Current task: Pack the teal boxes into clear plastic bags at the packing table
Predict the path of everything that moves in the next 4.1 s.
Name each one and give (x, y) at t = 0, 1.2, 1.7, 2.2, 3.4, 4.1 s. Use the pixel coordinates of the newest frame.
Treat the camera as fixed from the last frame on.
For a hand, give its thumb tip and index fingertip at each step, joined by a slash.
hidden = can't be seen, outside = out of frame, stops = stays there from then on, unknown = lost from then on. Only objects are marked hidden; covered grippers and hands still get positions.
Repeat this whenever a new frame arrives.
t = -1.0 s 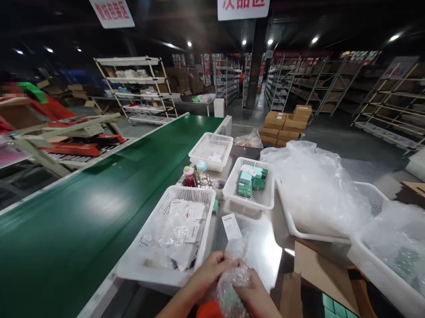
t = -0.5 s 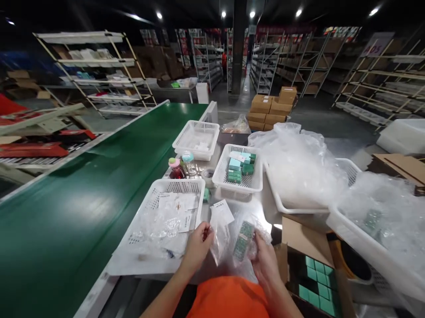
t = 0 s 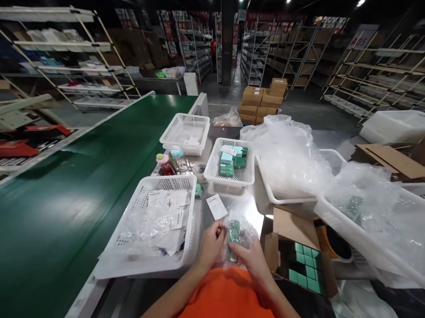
clear plastic bag: (232, 228) (232, 227) (220, 227) (231, 241) (256, 239) (151, 233)
left hand: (225, 226)/(224, 232) (218, 244)/(226, 240) unknown
right hand: (232, 239)/(235, 227) (234, 242)/(234, 237) (231, 247)/(230, 243) (228, 243)/(225, 244) (267, 229)/(263, 230) (285, 232)/(285, 224)

